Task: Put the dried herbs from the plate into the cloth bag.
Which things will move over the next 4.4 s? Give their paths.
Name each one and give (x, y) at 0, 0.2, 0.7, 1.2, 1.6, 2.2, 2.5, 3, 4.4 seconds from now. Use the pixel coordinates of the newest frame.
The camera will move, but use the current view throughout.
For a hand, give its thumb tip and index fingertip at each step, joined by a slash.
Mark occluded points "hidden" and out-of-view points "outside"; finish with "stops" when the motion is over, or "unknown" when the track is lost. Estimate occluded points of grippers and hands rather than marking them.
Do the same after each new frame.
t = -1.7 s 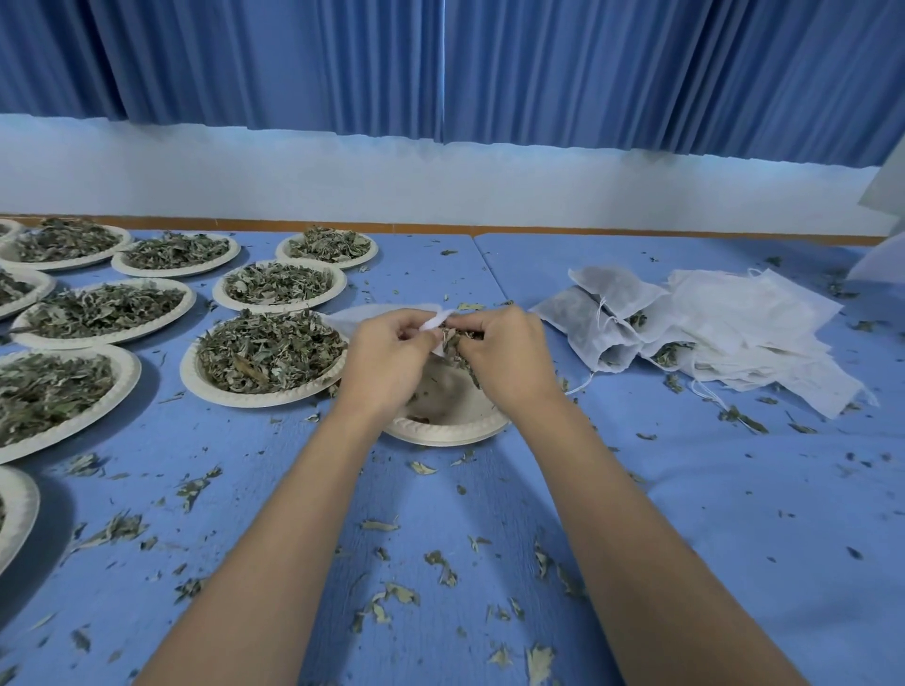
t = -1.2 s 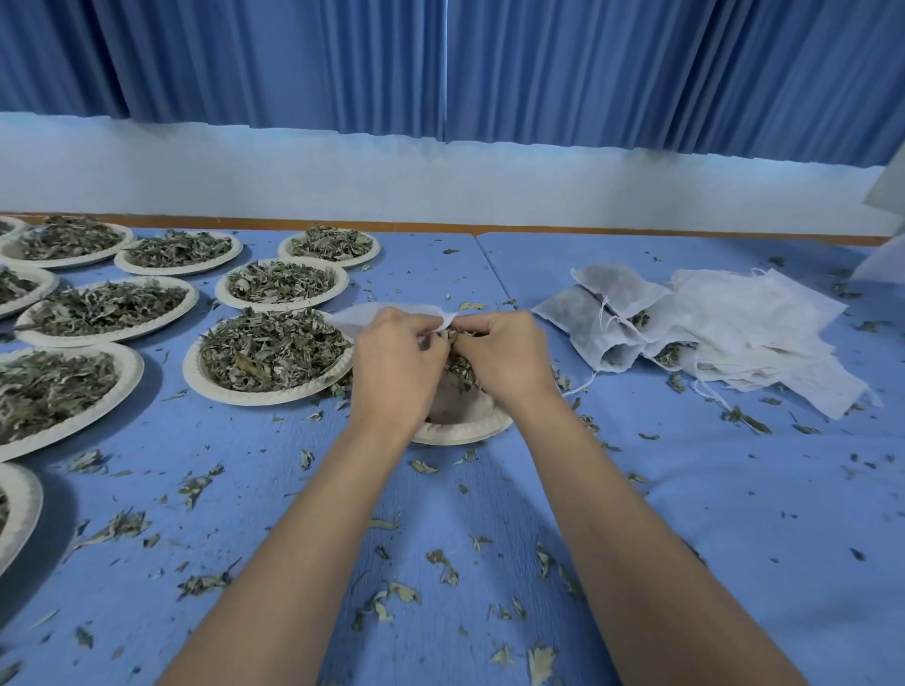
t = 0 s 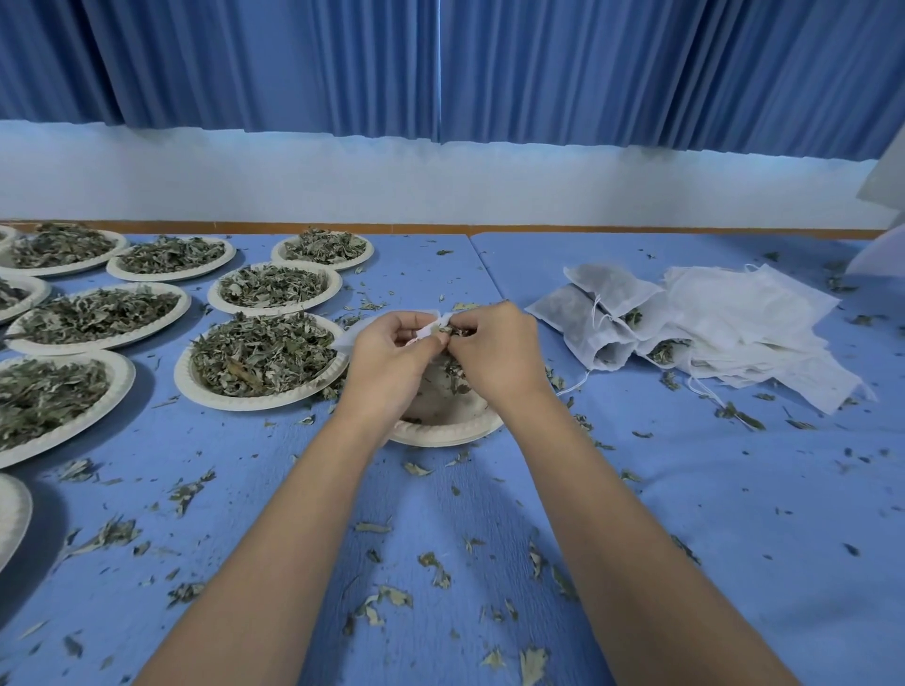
white cloth drawstring bag: (389, 324) (387, 323) (363, 310) (371, 323) (354, 328) (425, 312) (408, 320) (421, 313) (410, 322)
bunch of dried herbs: (452, 355) (452, 358) (430, 349) (443, 336) (435, 345) (432, 343) (410, 348) (430, 339) (408, 326)
left hand: (438, 335)/(439, 319) (431, 339)/(431, 323) (400, 331)/(410, 319) (460, 355)/(437, 315) (425, 342)/(411, 319) (418, 324)/(413, 313) (384, 333)/(382, 316) (419, 337)/(424, 283) (417, 328)/(407, 288)
right hand: (454, 336)/(433, 344) (449, 340)/(445, 350) (450, 354)/(412, 323) (457, 344)/(424, 329) (438, 330)/(431, 317) (453, 310)/(445, 316) (425, 333)/(424, 338) (454, 304)/(453, 315) (435, 306)/(438, 321)

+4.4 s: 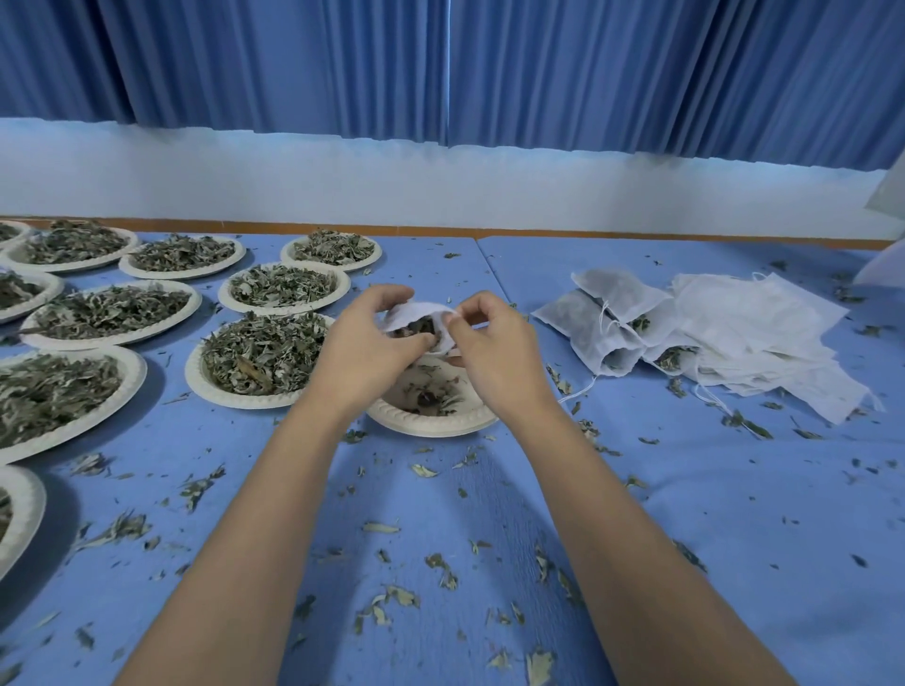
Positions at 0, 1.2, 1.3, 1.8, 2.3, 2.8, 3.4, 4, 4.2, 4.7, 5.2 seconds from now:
white cloth drawstring bag: (420, 324) (398, 300) (397, 298) (392, 298) (393, 303) (400, 294) (402, 302) (452, 316) (438, 300) (435, 315) (448, 339)
bunch of dried herbs: (417, 328) (401, 290) (399, 286) (393, 285) (395, 291) (399, 282) hidden hidden hidden hidden hidden
left hand: (426, 331)/(417, 290) (381, 286)/(394, 277) (377, 283)/(389, 272) (372, 280)/(387, 268) (370, 284)/(386, 272) (371, 278)/(389, 265) (420, 307)/(424, 301) (462, 327)/(464, 327) (441, 304)/(444, 304) (426, 300)/(436, 303) (455, 318)/(460, 324)
right hand: (445, 309)/(448, 324) (439, 389)/(424, 384) (439, 368)/(426, 366) (415, 384)/(392, 384) (399, 390)/(418, 390) (421, 396)/(398, 404) (441, 333)/(438, 328) (473, 331)/(461, 346) (460, 313)/(437, 323) (439, 307)/(445, 300) (461, 329)/(462, 316)

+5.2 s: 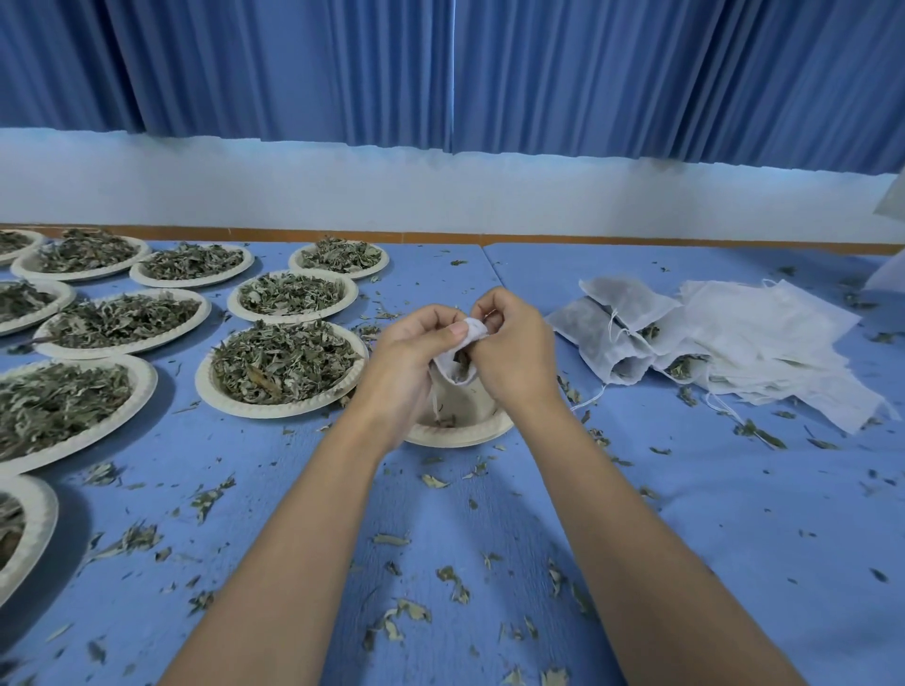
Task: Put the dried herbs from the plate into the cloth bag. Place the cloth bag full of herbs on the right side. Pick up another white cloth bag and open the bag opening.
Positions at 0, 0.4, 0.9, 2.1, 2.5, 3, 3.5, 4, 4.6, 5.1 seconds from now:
white cloth drawstring bag: (458, 348) (461, 326) (471, 330) (559, 337) stops
white cloth drawstring bag: hidden hidden (736, 309) (736, 309) (748, 312) (735, 315) (694, 251) (434, 328) (431, 336) (436, 329)
left hand: (465, 328)/(471, 334) (471, 343)/(464, 297) (446, 333)/(457, 310) (614, 332)/(634, 296) (641, 325)/(687, 311) (628, 322)/(672, 309) (572, 316)/(609, 300) (430, 316)/(430, 304) (407, 345)/(410, 344) (426, 335)/(426, 342)
right hand: (470, 338)/(471, 326) (486, 328)/(486, 317) (480, 334)/(483, 325) (716, 315)/(712, 296) (746, 382)/(725, 376) (732, 353)/(714, 349) (716, 267)/(720, 251) (438, 316)/(438, 320) (451, 333)/(444, 334) (468, 333)/(471, 328)

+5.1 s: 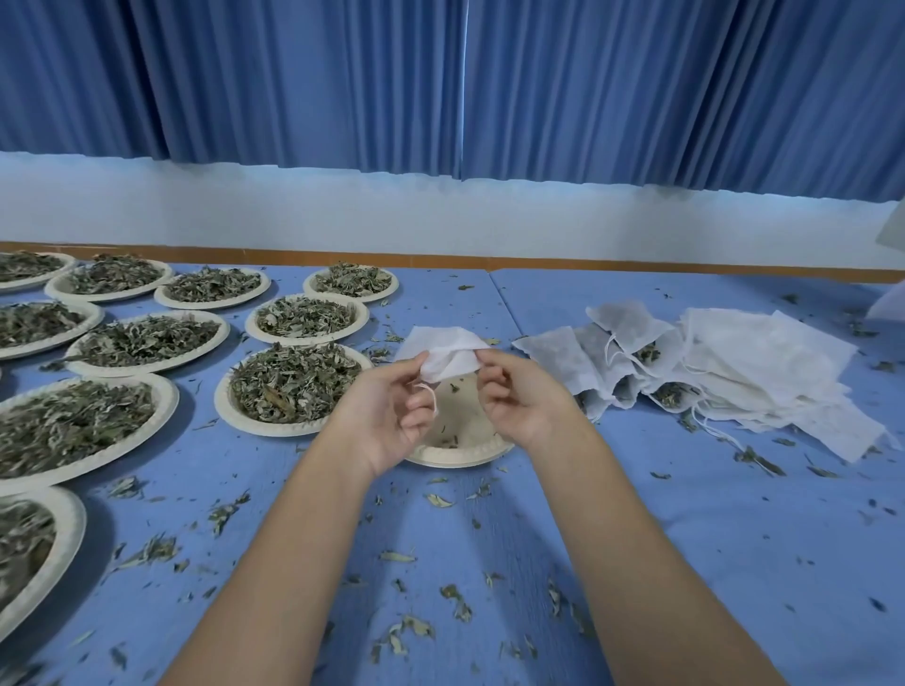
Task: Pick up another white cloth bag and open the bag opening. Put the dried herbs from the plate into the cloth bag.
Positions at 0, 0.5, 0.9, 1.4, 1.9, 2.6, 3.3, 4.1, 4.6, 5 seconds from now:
white cloth drawstring bag: (443, 354) (441, 353) (429, 349) (362, 322) (256, 335) (238, 319) (367, 347) (364, 336) (403, 340) (404, 339)
paper plate of dried herbs: (294, 388) (294, 388) (294, 388) (294, 388) (304, 389) (317, 380) (446, 405) stops
left hand: (433, 359)/(433, 366) (444, 376)/(423, 362) (398, 357)/(390, 335) (311, 339)/(319, 334) (206, 369)/(227, 357) (201, 362)/(228, 361) (330, 371)/(363, 388) (321, 343)/(321, 352) (404, 365)/(385, 336) (382, 359)/(386, 349)
right hand: (474, 357)/(477, 353) (452, 372)/(470, 367) (456, 354)/(447, 343) (378, 354)/(394, 319) (364, 366)/(373, 376) (406, 342)/(397, 357) (530, 371)/(516, 399) (394, 345)/(405, 329) (449, 344)/(440, 343) (437, 340)/(446, 327)

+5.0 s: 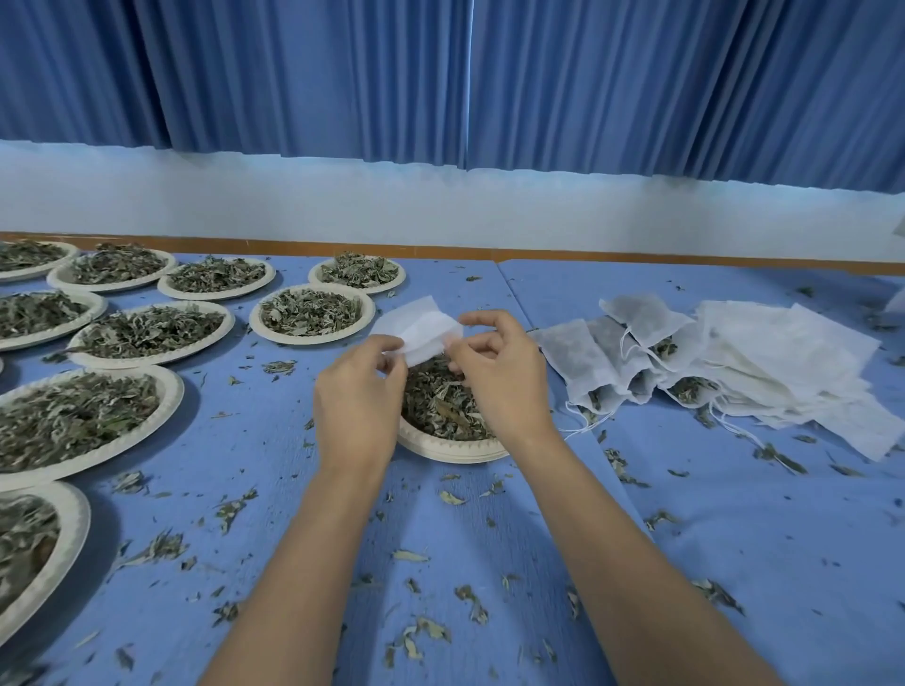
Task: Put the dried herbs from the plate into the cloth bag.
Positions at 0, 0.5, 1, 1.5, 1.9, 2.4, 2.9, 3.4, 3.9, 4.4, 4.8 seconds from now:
white cloth drawstring bag: (416, 331) (400, 330) (398, 325) (403, 331) (400, 331) (407, 330) (422, 325) (415, 340) (412, 326) (425, 318) (454, 332)
bunch of dried herbs: hidden (435, 389) (442, 374) (437, 380) (430, 382) (462, 325) (459, 363) (467, 360) (435, 352) (435, 351) (427, 355)
left hand: (392, 351)/(396, 341) (370, 329)/(370, 335) (369, 328)/(366, 329) (371, 333)/(368, 333) (368, 332)/(366, 334) (384, 332)/(379, 333) (430, 333)/(434, 339) (446, 364)/(457, 349) (463, 335)/(433, 327) (454, 346)/(434, 337) (427, 353)/(416, 339)
right hand: (449, 333)/(458, 319) (430, 405)/(423, 360) (462, 368)/(450, 355) (424, 387)/(426, 343) (428, 393)/(409, 391) (463, 320)/(464, 296) (468, 363)/(445, 341) (479, 353)/(459, 334) (475, 324)/(443, 331) (465, 335)/(463, 326) (451, 360)/(457, 364)

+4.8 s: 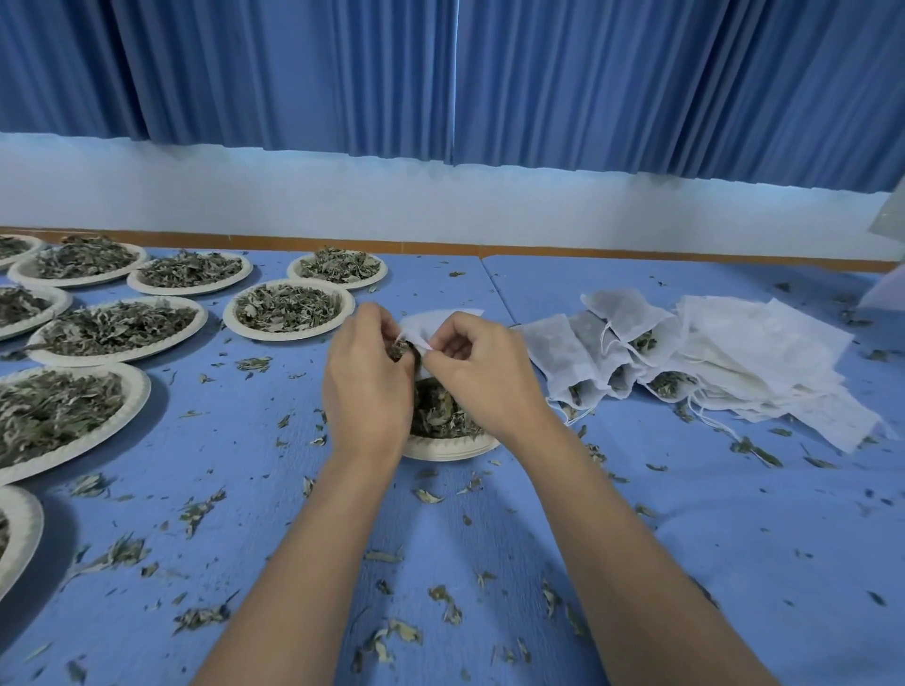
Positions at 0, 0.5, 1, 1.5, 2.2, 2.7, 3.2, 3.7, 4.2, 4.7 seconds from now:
white cloth drawstring bag: (431, 327) (441, 333) (423, 339) (427, 340) (396, 352) (394, 357) (402, 350) (407, 340) (391, 329) (398, 333)
bunch of dried herbs: (403, 351) (431, 353) (423, 359) (422, 343) (393, 354) (394, 358) (399, 352) (396, 344) (384, 333) (386, 332)
left hand: (404, 348)/(392, 334) (425, 343)/(414, 336) (414, 337)/(393, 331) (431, 363)/(422, 308) (401, 353)/(377, 332) (387, 352)/(373, 334) (380, 342)/(386, 325) (361, 339)/(368, 306) (347, 326)/(344, 306) (356, 325)/(354, 302)
right hand: (428, 355)/(433, 359) (445, 337)/(447, 343) (440, 338)/(439, 345) (456, 332)/(449, 338) (422, 341)/(418, 351) (418, 353)/(416, 363) (441, 340)/(435, 335) (443, 401)/(432, 363) (436, 383)/(434, 359) (469, 407)/(435, 376)

